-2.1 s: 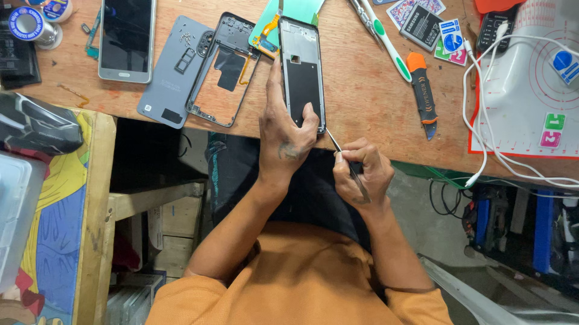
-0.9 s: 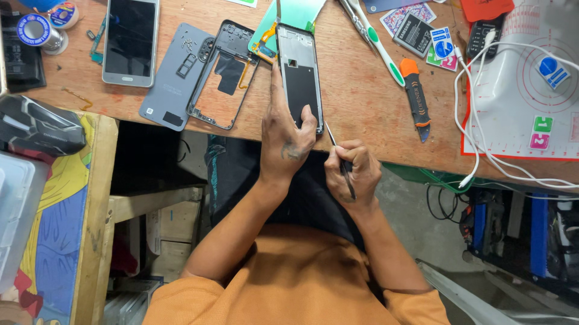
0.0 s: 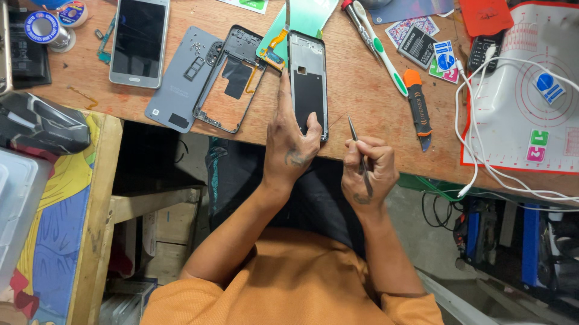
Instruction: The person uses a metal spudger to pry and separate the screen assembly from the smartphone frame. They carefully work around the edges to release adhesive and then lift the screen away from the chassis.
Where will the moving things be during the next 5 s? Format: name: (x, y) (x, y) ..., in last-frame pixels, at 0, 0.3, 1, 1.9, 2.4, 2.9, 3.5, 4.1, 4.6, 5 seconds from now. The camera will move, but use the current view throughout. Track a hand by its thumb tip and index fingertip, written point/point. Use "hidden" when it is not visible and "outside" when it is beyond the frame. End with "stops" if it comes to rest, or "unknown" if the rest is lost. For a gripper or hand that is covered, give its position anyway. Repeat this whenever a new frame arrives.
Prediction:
metal tweezers: (360, 156) (367, 155) (405, 156) (362, 166) (365, 167) (376, 171) (345, 173) (340, 170) (339, 168) (337, 163)
right hand: (350, 145)/(361, 147) (359, 144)/(368, 148) (403, 145)/(413, 153) (347, 144)/(354, 143) (352, 148)/(350, 132) (367, 144)/(368, 133) (332, 150)/(344, 159) (329, 146)/(340, 155) (329, 145)/(339, 156) (328, 138)/(337, 149)

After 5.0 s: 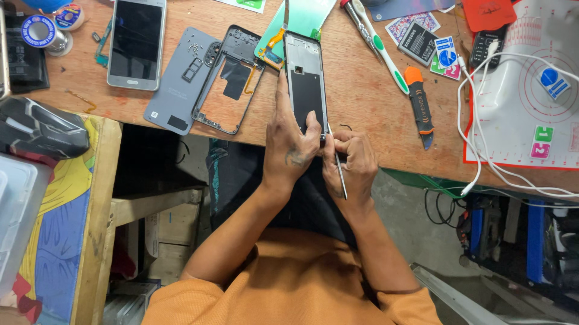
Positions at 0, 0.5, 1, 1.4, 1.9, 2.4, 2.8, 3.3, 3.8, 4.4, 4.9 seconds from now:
metal tweezers: (337, 162) (340, 167) (338, 146) (340, 149) (341, 149) (344, 151) (343, 146) (352, 135) (387, 128) (356, 114) (368, 137)
right hand: (327, 136)/(336, 147) (329, 143)/(339, 154) (326, 124)/(336, 131) (329, 126)/(339, 132) (329, 126)/(339, 132) (332, 128)/(341, 134) (332, 122)/(341, 129) (339, 111)/(346, 117) (370, 104)/(370, 99) (337, 98)/(343, 98) (344, 122)/(351, 122)

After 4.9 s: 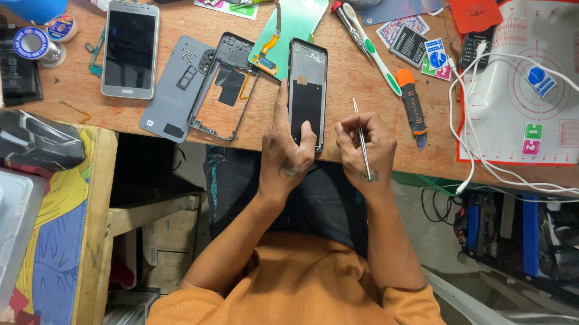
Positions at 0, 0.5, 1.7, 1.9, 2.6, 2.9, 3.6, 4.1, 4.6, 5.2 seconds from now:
smartphone chassis with black and silver plate: (307, 93) (308, 96) (311, 96) (311, 96) (315, 116) stops
metal tweezers: (362, 139) (370, 154) (347, 122) (353, 128) (363, 156) (356, 155) (343, 154) (344, 158) (343, 155) (342, 152)
left hand: (306, 127)/(280, 80) (304, 124)/(283, 79) (306, 129)/(287, 78) (305, 130)/(286, 80) (307, 136)/(290, 84) (309, 139)/(289, 90) stops
right hand: (339, 125)/(345, 125) (350, 139)/(359, 134) (337, 106)/(345, 107) (337, 113)/(346, 113) (347, 139)/(355, 138) (343, 138)/(350, 138) (334, 140)/(342, 140) (333, 145)/(341, 145) (333, 143)/(340, 143) (332, 140)/(340, 140)

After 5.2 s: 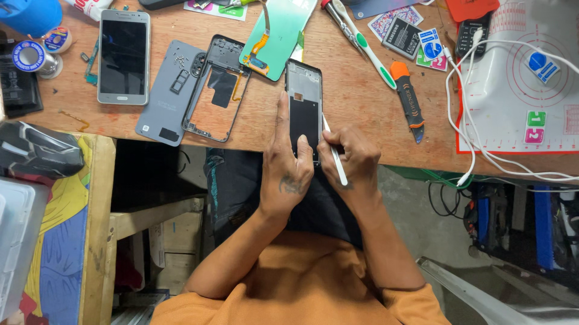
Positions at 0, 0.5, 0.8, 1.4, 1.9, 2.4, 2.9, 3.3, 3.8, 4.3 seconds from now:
smartphone chassis with black and silver plate: (304, 110) (303, 111) (304, 110) (301, 110) (301, 111) (303, 109) (302, 111) (303, 112) (302, 114) (284, 110)
metal tweezers: (334, 150) (335, 140) (335, 144) (333, 134) (357, 120) (350, 108) (351, 115) (354, 136) (369, 172) (341, 194)
left hand: (298, 139)/(279, 91) (300, 138)/(279, 89) (300, 139)/(278, 90) (299, 140)/(275, 90) (299, 138)/(276, 91) (301, 142)/(277, 95) (300, 142)/(278, 93) (302, 142)/(278, 94) (297, 142)/(274, 95) (280, 136)/(252, 92)
right hand: (323, 138)/(331, 137) (325, 130)/(331, 128) (325, 131)/(331, 131) (322, 122)/(330, 123) (341, 105)/(340, 100) (322, 91)/(334, 88) (330, 96)/(337, 95) (331, 117)/(337, 116) (346, 149)/(352, 149) (323, 177)/(324, 170)

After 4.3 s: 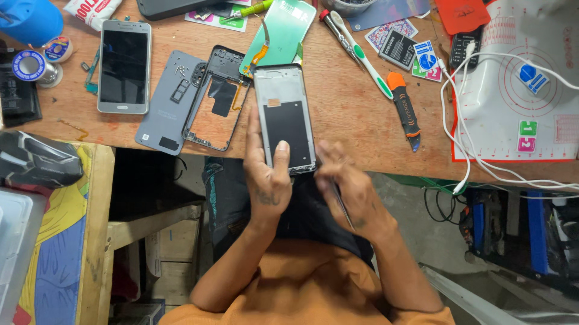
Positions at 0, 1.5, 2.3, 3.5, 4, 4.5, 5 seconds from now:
smartphone chassis with black and silver plate: (285, 118) (302, 138) stops
metal tweezers: (341, 200) (350, 161) (334, 150) (330, 144) (331, 146) (331, 146) (335, 134)
left hand: (281, 144)/(254, 101) (302, 127)/(280, 91) (297, 130)/(265, 78) stops
right hand: (323, 184)/(324, 176) (332, 146)/(333, 122) (321, 133)/(329, 133) (320, 131)/(325, 127) (321, 132)/(328, 129) (320, 131)/(326, 128) (322, 117)/(329, 118)

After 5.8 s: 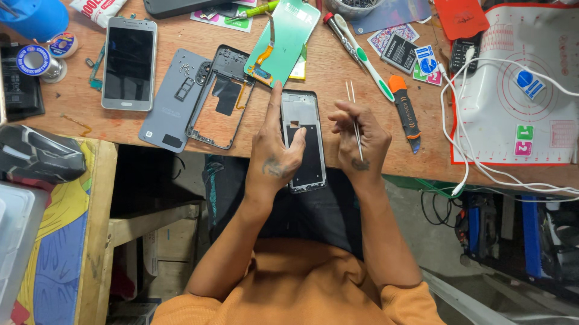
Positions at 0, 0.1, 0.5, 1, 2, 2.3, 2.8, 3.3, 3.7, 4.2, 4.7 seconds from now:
metal tweezers: (355, 122) (351, 117) (348, 110) (338, 110) (352, 148) (355, 175) (367, 153) (350, 110) (338, 106) (338, 110) (334, 109)
right hand: (338, 113)/(337, 102) (334, 110)/(336, 101) (323, 104)/(329, 101) (324, 103)/(326, 100) (332, 147)/(337, 143) (341, 180)/(339, 171) (343, 151)/(356, 146) (329, 103)/(339, 103) (323, 103)/(333, 99) (328, 106)/(334, 101) (325, 108)/(330, 101)

